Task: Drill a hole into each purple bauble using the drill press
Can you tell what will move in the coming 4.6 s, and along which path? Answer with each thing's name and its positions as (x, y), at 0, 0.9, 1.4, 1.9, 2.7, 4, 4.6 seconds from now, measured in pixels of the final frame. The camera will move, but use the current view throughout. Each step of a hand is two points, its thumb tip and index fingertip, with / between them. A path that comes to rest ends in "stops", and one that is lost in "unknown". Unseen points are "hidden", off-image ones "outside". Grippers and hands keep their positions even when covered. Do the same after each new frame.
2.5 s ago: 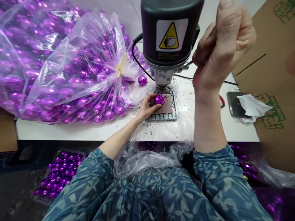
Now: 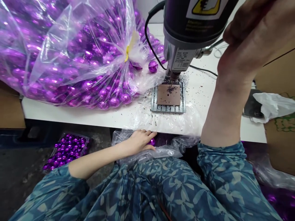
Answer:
shiny purple bauble: (153, 66) (152, 65) (164, 90) (169, 90) (171, 91) (171, 91) (156, 141)
drill press feed lever: (219, 42) (221, 41) (224, 42) (226, 42) (221, 49) (215, 57) (224, 37)
left hand: (158, 151)/(155, 137) (154, 62)/(151, 59) (165, 93)/(159, 87) (170, 97)/(166, 86) (174, 97)/(168, 87) (175, 96)/(168, 88) (161, 145)/(160, 136)
right hand: outside outside/(268, 7) unknown

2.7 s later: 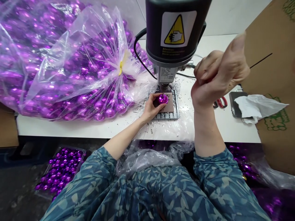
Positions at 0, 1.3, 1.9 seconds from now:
shiny purple bauble: (163, 99) (163, 100) (150, 150)
drill press feed lever: (194, 67) (193, 71) (196, 56)
left hand: (167, 104)/(161, 95) (167, 103)/(161, 96) (158, 152)/(157, 144)
right hand: (239, 51)/(216, 39) (212, 71)/(201, 93) outside/(224, 31)

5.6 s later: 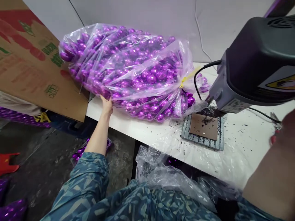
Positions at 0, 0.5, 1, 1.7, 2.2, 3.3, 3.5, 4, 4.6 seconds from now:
shiny purple bauble: hidden hidden hidden hidden hidden hidden (176, 105) (176, 111) (194, 117)
large clear bag of purple baubles with yellow tie: hidden (127, 72) (133, 71) (141, 77) stops
drill press feed lever: hidden hidden outside outside outside outside outside outside (294, 109)

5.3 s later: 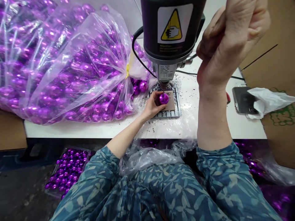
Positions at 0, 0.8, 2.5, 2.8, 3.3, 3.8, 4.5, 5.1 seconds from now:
shiny purple bauble: (143, 86) (143, 86) (143, 86) (146, 84) (155, 100) (158, 95) (164, 98) (164, 98)
drill press feed lever: (195, 56) (191, 63) (196, 54) (196, 55) (195, 56) (195, 56) (195, 57) (191, 64)
left hand: (167, 105)/(162, 94) (169, 104)/(162, 93) (148, 109)/(152, 107) (151, 86)/(144, 81) (156, 100)/(152, 93) (159, 97)/(154, 90) (167, 104)/(162, 93) (168, 104)/(161, 94)
right hand: outside/(214, 15) (227, 53)/(219, 34) outside/(221, 36) outside/(221, 14) outside/(214, 19) outside/(216, 26) outside/(216, 27) (223, 54)/(197, 70)

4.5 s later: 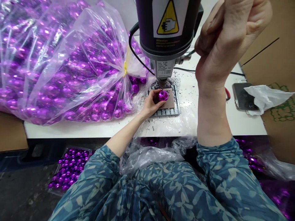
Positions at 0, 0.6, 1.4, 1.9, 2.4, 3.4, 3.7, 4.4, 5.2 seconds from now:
shiny purple bauble: (163, 96) (163, 96) (162, 95) (149, 143) hidden hidden hidden hidden hidden
shiny purple bauble: (135, 88) (135, 88) (135, 88) (135, 88) (138, 85) (161, 95) stops
drill press feed lever: (193, 52) (189, 59) (192, 55) (195, 47) (194, 48) (194, 49) (194, 50) (189, 59) (191, 64)
left hand: (166, 102)/(161, 91) (167, 102)/(160, 92) (167, 101)/(160, 92) (156, 124)/(154, 124) (144, 89)/(139, 81) (164, 100)/(157, 87) (166, 102)/(160, 91) stops
right hand: outside/(214, 20) (221, 47)/(196, 66) outside/(205, 53) outside/(222, 0) outside/(222, 1) outside/(227, 6) outside/(228, 10) (240, 23)/(201, 71) (204, 70)/(199, 89)

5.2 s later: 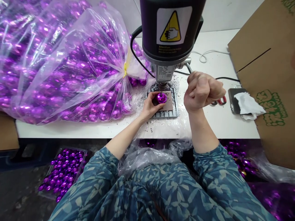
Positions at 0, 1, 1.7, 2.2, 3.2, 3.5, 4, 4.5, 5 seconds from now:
shiny purple bauble: hidden (141, 81) (144, 90) (155, 93) (162, 98) (162, 99) (162, 98) (158, 122) hidden
drill press feed lever: (190, 70) (193, 55) (193, 56) (193, 58) (192, 60) (190, 65) (189, 69) (195, 53) (194, 51)
left hand: (166, 104)/(159, 94) (145, 85)/(147, 81) (137, 85)/(142, 84) (157, 96)/(153, 88) (165, 104)/(160, 94) (165, 105)/(160, 94) (165, 105)/(160, 94) (164, 127)/(160, 120) (142, 90)/(144, 87)
right hand: (203, 77)/(197, 94) outside/(222, 30) outside/(218, 26) outside/(214, 31) outside/(208, 47) (233, 41)/(202, 78) (203, 76)/(198, 94) outside/(225, 13) outside/(218, 19)

